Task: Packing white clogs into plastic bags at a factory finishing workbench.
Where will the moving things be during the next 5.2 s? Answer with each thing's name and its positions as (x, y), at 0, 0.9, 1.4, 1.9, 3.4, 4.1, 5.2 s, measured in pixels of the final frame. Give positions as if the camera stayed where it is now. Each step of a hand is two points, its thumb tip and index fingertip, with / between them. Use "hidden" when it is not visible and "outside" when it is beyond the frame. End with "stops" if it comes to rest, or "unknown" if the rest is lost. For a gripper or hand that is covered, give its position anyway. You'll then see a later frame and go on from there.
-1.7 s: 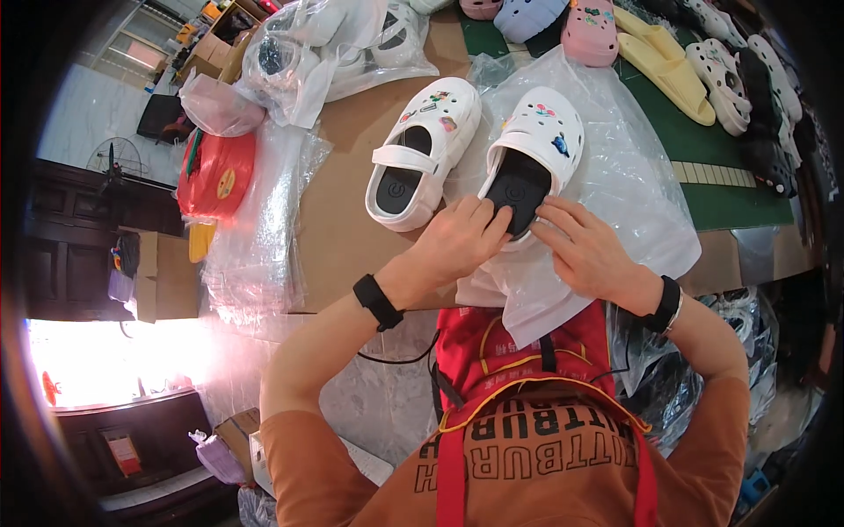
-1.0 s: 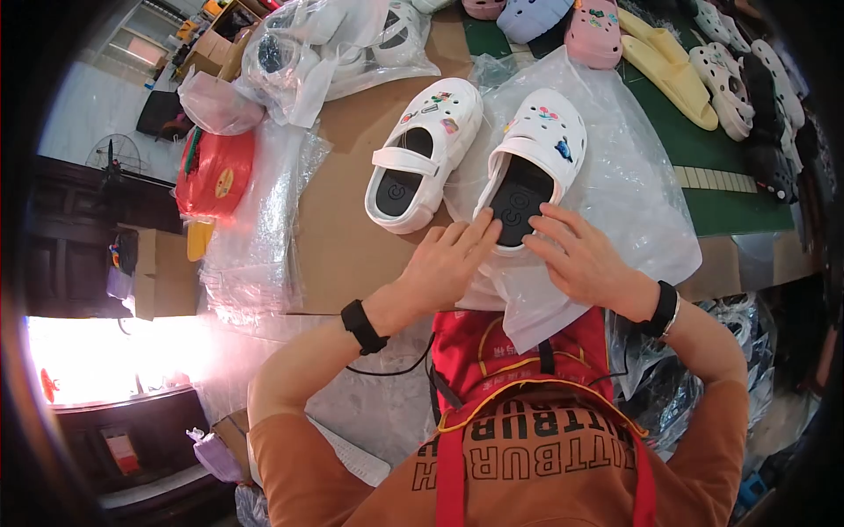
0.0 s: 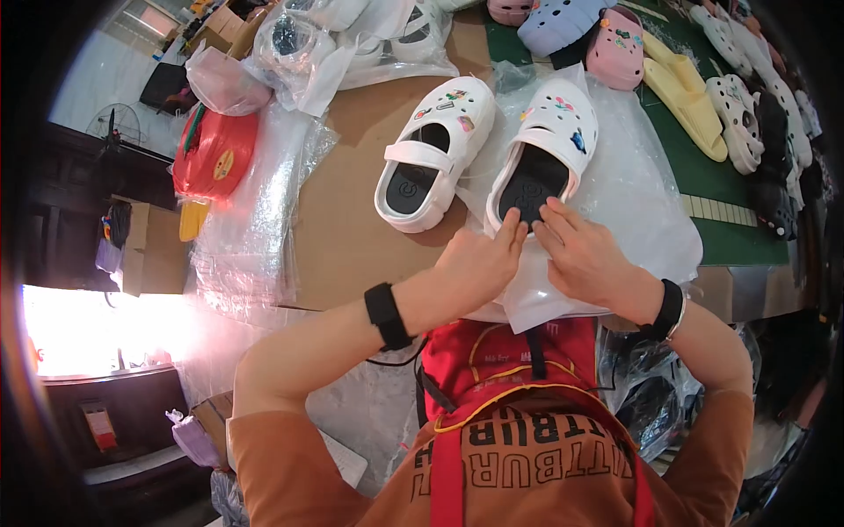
left hand: (491, 264)/(521, 226) (535, 224)/(550, 188) (537, 220)/(552, 189) (531, 223)/(543, 196) (522, 235)/(547, 198) (512, 239)/(526, 213) (487, 239)/(522, 213)
right hand: (557, 257)/(542, 230) (573, 186)/(562, 131) (562, 190)/(547, 137) stops

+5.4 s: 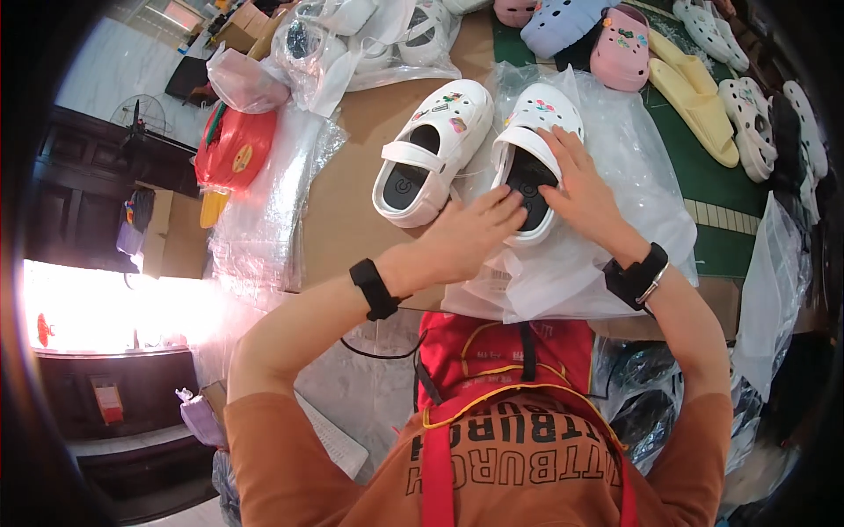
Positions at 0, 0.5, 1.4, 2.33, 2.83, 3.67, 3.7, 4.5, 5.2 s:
white clog with blue shark charm: (535, 158) (536, 161) (538, 167) (428, 200) (429, 204) (406, 196) (397, 196) (462, 324) (473, 287)
white clog with pink and green charms: (433, 152) (439, 136) (488, 113) (370, 165) (368, 171) (354, 146) (345, 147) (421, 234) (411, 212)
frosted plastic bag with handle: (617, 191) (617, 191) (617, 191) (617, 191) (563, 203) (560, 218) (556, 217) (528, 148) (535, 146)
translucent plastic bag: (772, 283) (772, 283) (772, 283) (749, 278) (672, 348) stops
left hand: (480, 246)/(515, 217) (441, 198)/(432, 171) (503, 174)/(487, 140) (394, 199)/(380, 175) (405, 200)/(386, 189) (360, 202)/(357, 180) (350, 204)/(351, 179) (408, 315)/(417, 260) (433, 280)/(433, 253)
right hand: (550, 189)/(545, 132) (551, 193)/(555, 129) (748, 294)/(782, 263) (648, 271)/(650, 234) (666, 279)/(663, 254) (672, 242)/(652, 221) (670, 240)/(650, 216) (572, 262)/(555, 188) (587, 286)/(538, 227)

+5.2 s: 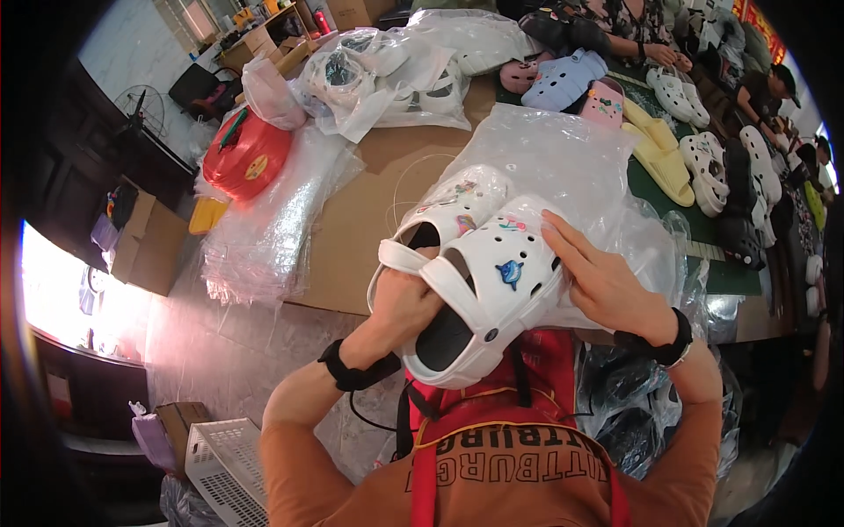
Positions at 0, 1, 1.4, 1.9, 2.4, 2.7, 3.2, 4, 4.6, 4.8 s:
white clog with blue shark charm: (485, 290) (517, 265) (519, 274) (519, 277) (522, 275) (525, 273) (536, 274) (616, 193) (587, 231) (593, 238)
white clog with pink and green charms: (442, 221) (462, 224) (467, 239) (466, 241) (467, 242) (469, 240) (477, 251) (502, 158) (500, 218) (508, 226)
frosted plastic bag with handle: (541, 178) (559, 181) (550, 192) (545, 186) (547, 186) (547, 186) (544, 185) (548, 195) (543, 196) (544, 190)
left hand: (452, 282)/(452, 261) (489, 258)/(479, 236) (429, 277)/(439, 257) (432, 227)/(441, 224) (435, 230)/(444, 212) (444, 233)/(449, 212) (448, 227)/(446, 224) (440, 114)/(432, 117) (470, 177)/(466, 180) (478, 178)/(471, 179)
right hand: (580, 280)/(547, 230) (545, 296)/(530, 254) (554, 316)/(543, 283) (543, 329)/(559, 301) (544, 317)/(559, 296) (545, 309)/(561, 288) (572, 299)/(574, 290) (663, 195)/(663, 215) (629, 216)/(630, 229) (623, 225)/(623, 241)

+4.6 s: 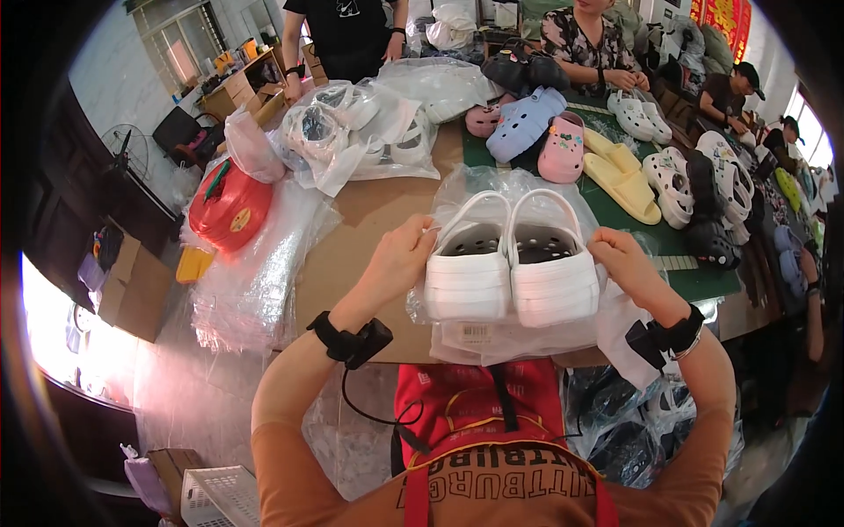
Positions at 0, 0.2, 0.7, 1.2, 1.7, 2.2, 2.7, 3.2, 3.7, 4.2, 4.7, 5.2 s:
white clog with blue shark charm: (551, 267) (558, 274) (540, 292) (546, 258) (562, 248) (544, 199) (546, 197) (529, 206) (534, 219) (491, 237) (458, 251) (458, 251)
white clog with pink and green charms: (468, 265) (477, 271) (473, 290) (463, 261) (461, 245) (448, 212) (454, 200) (455, 203) (452, 208) (423, 234) (402, 254) (402, 254)
frosted plastic bag with handle: (512, 237) (511, 231) (503, 243) (505, 242) (513, 246) (495, 227) (497, 240) (488, 224) (496, 228) (436, 152) (448, 291) (419, 282)
left hand: (437, 229)/(435, 231) (445, 229)/(440, 230) (453, 238)/(444, 240) (445, 205)/(433, 210) (430, 175)/(430, 189) (417, 148)/(417, 160) (423, 130)/(418, 142) (403, 129)/(400, 118) (382, 149)/(385, 134) (311, 117)/(316, 94) (388, 362)/(382, 308) (455, 341)/(464, 301)
right hand: (591, 248)/(594, 259) (587, 256)/(589, 271) (578, 265)/(576, 264) (577, 208)/(580, 214) (598, 189)/(592, 199) (578, 159)/(579, 165) (577, 155)/(587, 167) (575, 121)/(591, 145) (613, 183)/(597, 178) (557, 102)/(543, 98) (518, 360)/(515, 345) (507, 329)/(506, 321)

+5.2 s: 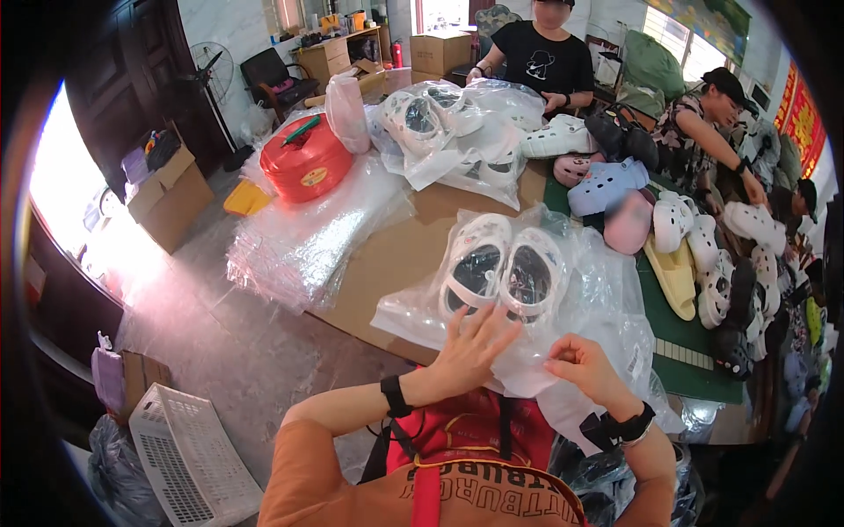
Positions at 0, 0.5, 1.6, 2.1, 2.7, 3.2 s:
white clog with blue shark charm: (533, 277) (533, 277) (494, 276) (483, 258) hidden hidden
white clog with pink and green charms: (473, 266) (473, 266) (449, 242) (442, 219) hidden hidden
frosted plastic bag with handle: (481, 296) (493, 294) (462, 269) (451, 247) (374, 123) (389, 33)
left hand: (489, 362)/(515, 327) (481, 332)/(526, 295) (399, 302)/(433, 264) (412, 242)/(412, 219) (327, 60)/(331, 84) outside
right hand: (547, 364)/(547, 357) (537, 366)/(537, 360) (595, 334)/(603, 325) (576, 364)/(583, 338) (587, 398)/(601, 346) (587, 398)/(600, 352)

